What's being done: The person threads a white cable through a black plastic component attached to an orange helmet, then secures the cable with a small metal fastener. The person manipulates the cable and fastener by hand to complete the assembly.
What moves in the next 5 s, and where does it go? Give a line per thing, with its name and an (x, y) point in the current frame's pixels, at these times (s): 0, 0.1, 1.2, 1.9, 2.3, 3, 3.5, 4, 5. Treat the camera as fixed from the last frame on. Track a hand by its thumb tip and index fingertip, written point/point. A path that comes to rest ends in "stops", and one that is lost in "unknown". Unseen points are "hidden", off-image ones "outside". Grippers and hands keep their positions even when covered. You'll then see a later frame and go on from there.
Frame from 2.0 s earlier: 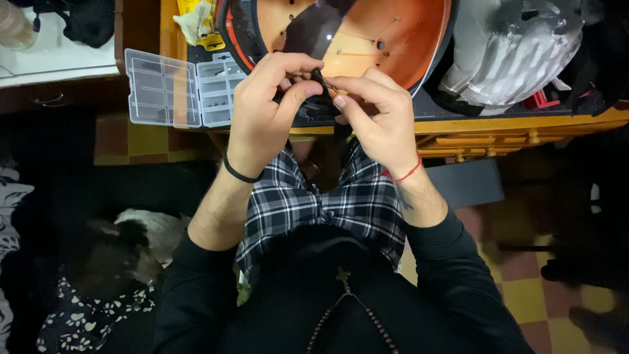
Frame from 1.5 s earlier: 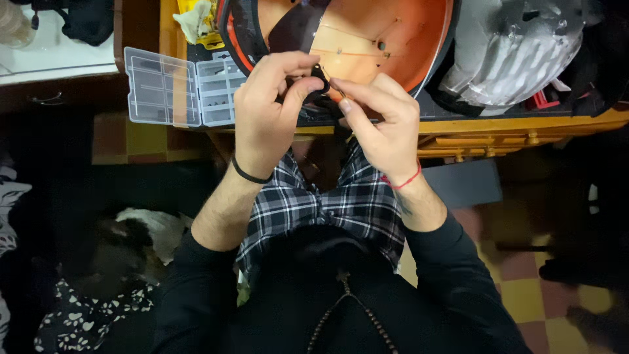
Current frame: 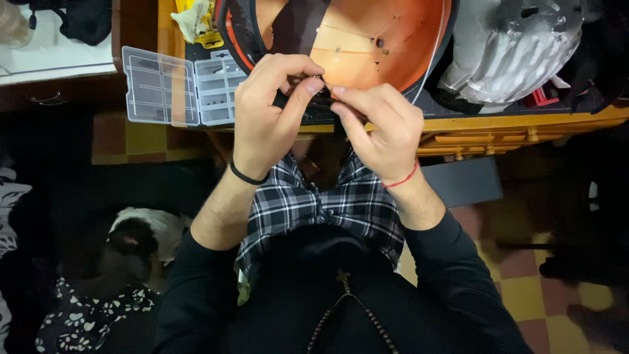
dark tinted visor: (297, 28) (305, 30) (335, 64) (304, 136) (282, 178) (292, 204) (315, 209) (293, 206) (280, 187)
white cable with metal tip: (432, 57) (432, 55) (454, 97) (460, 100) (441, 107) (462, 127) (468, 125) (454, 103) (456, 110)
left hand: (316, 78)/(319, 73) (315, 78)/(318, 72) (296, 95)/(295, 89) (265, 155)/(274, 146) (222, 183)/(256, 176) (279, 183)/(301, 177) (321, 184)/(336, 179) (294, 173)/(308, 172) (288, 146)/(298, 123)
right hand: (334, 101)/(336, 92) (335, 105)/(340, 99) (349, 169)/(343, 165) (351, 156)/(349, 154) (346, 158)/(351, 153) (348, 163)/(352, 160) (354, 170)/(359, 161) (370, 157)/(351, 148) (438, 150)/(435, 147)

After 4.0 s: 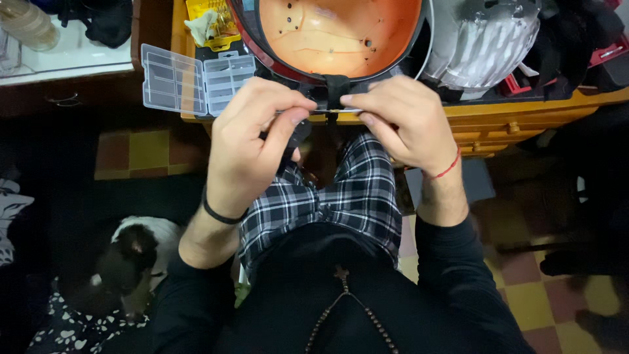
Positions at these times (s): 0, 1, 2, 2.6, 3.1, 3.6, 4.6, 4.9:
dark tinted visor: (297, 138) (284, 134) (302, 92) stops
white cable with metal tip: (430, 49) (434, 64) (377, 25) (443, 7) (437, 109) (455, 90) (567, 19) (517, 27)
left hand: (298, 105)/(309, 105) (291, 95)/(300, 74) (303, 73)/(306, 65) (301, 79)/(305, 69) (301, 71)/(306, 62) (298, 75)/(304, 66) stops
right hand: (363, 108)/(346, 101) (421, 99)/(419, 103) (355, 74)/(340, 86) (466, 31)/(443, 33) (444, 85)/(442, 72) (438, 98)/(494, 53) (578, 39)/(601, 19) (563, 8)/(550, 1)

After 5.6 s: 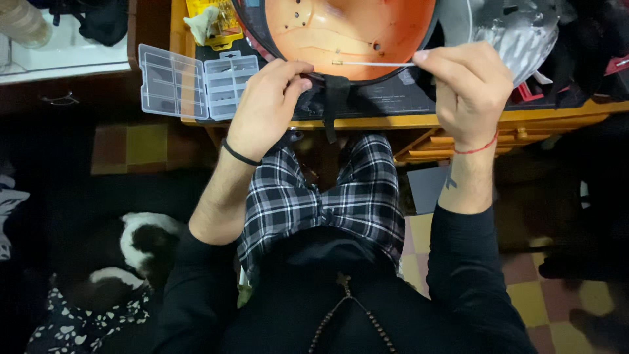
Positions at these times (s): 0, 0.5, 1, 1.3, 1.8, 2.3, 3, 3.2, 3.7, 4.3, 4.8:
dark tinted visor: (290, 136) (288, 144) (297, 165) (292, 147) (258, 19) (309, 17) (311, 24) (312, 29) (313, 33) (291, 28) (293, 26)
white cable with metal tip: (403, 65) (393, 85) (397, 87) (404, 81) (445, 41) (444, 44) (445, 45) (446, 46) (452, 48) (465, 48) (465, 48)
left hand: (304, 79)/(312, 70) (302, 85)/(316, 79) (285, 100)/(311, 100) (202, 124)/(241, 77) (314, 86)/(312, 50) (323, 71)/(329, 60) (329, 88)/(308, 59) (333, 91)/(316, 68) (333, 90)/(320, 66) (334, 86)/(319, 72) (320, 79)/(318, 75)
right hand: (446, 51)/(417, 59) (433, 70)/(410, 77) (433, 77)/(412, 81) (435, 74)/(421, 78) (430, 79)/(420, 79) (429, 85)/(416, 85) (426, 87)/(414, 91) (433, 87)/(420, 90) (446, 89)/(427, 91) (456, 86)/(429, 85) (449, 92)/(424, 92)

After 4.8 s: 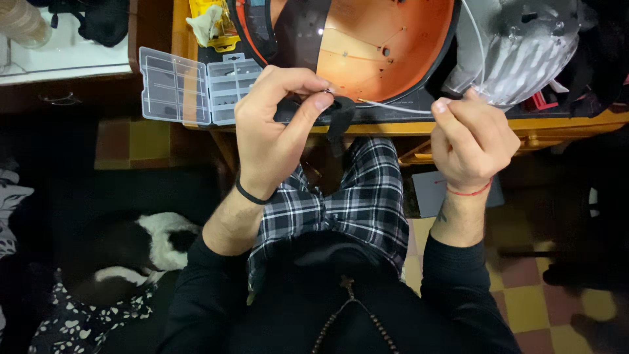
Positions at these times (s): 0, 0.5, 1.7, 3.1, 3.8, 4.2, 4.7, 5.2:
dark tinted visor: (299, 35) (304, 36) (304, 35) (313, 33) (312, 35) (317, 37) (317, 41) (324, 48)
white cable with metal tip: (482, 59) (464, 64) (470, 74) (473, 70) (479, 72) (469, 67) (465, 68) (458, 66)
left hand: (326, 91)/(325, 87) (327, 94)/(328, 92) (337, 102)/(322, 85) (326, 91)/(323, 80) (340, 103)/(331, 82) (334, 104)/(323, 92) (335, 104)/(328, 94) (330, 107)/(333, 102)
right hand: (462, 105)/(436, 104) (409, 125)/(400, 118) (372, 115)/(358, 111) (384, 113)/(369, 108) (375, 103)/(365, 98) (361, 111)/(349, 99) (356, 113)/(344, 105) (353, 117)/(345, 104)

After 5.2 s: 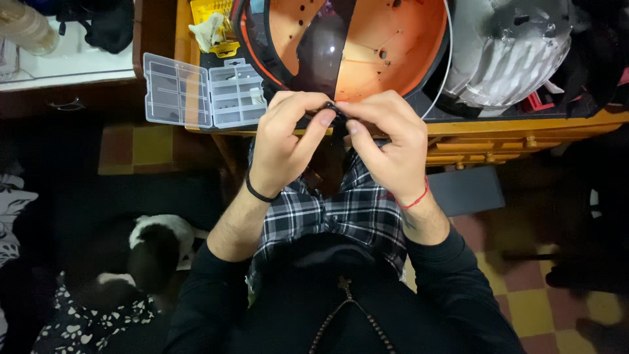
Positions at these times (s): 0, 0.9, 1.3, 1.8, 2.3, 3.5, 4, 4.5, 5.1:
dark tinted visor: (320, 51) (325, 45) (331, 59) (327, 57) (331, 62) (359, 74) (328, 45) (334, 36) (313, 33)
white cable with metal tip: (450, 67) (443, 58) (443, 65) (448, 66) (452, 65) (456, 74) (455, 64) (457, 60) (462, 56)
left hand: (328, 109)/(331, 104) (325, 101)/(330, 100) (317, 89)/(324, 92) (318, 91)/(323, 95) (327, 97)/(330, 98) (350, 106)/(347, 99) (359, 116)/(338, 98) (327, 87)/(347, 83) (337, 88)/(343, 87)
right hand: (350, 118)/(341, 105) (359, 118)/(353, 100) (368, 107)/(358, 93) (356, 94)/(355, 91) (352, 104)/(353, 93) (348, 109)/(345, 106) (352, 110)/(347, 106) (350, 110)/(350, 112) (351, 97)/(347, 100)

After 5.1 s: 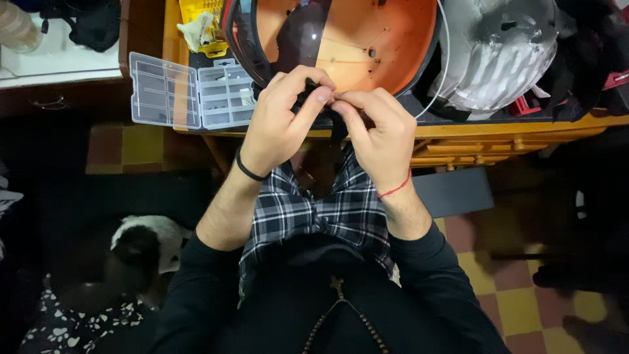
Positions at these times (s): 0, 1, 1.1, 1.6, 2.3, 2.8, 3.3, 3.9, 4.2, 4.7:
dark tinted visor: (300, 35) (267, 40) (259, 41) (261, 45) (264, 45) (264, 49) (296, 46) (324, 69) (326, 73) (329, 80)
white cable with metal tip: (448, 61) (468, 62) (467, 61) (462, 62) (467, 65) (469, 66) (468, 64) (456, 62) (451, 60) (448, 60)
left hand: (324, 90)/(331, 90) (324, 88)/(330, 83) (324, 90)/(333, 74) (330, 94)/(339, 72) (344, 96)/(349, 67) (348, 98)/(350, 64) (326, 95)/(348, 74) (244, 72)/(274, 82) (247, 78)/(260, 66) (229, 89)/(232, 66)
right hand: (339, 100)/(335, 103) (393, 106)/(388, 108) (404, 107)/(397, 105) (399, 113)/(397, 112) (407, 119)/(401, 119) (410, 117)/(404, 119) (413, 116)/(408, 114) (417, 112)/(412, 108) stops

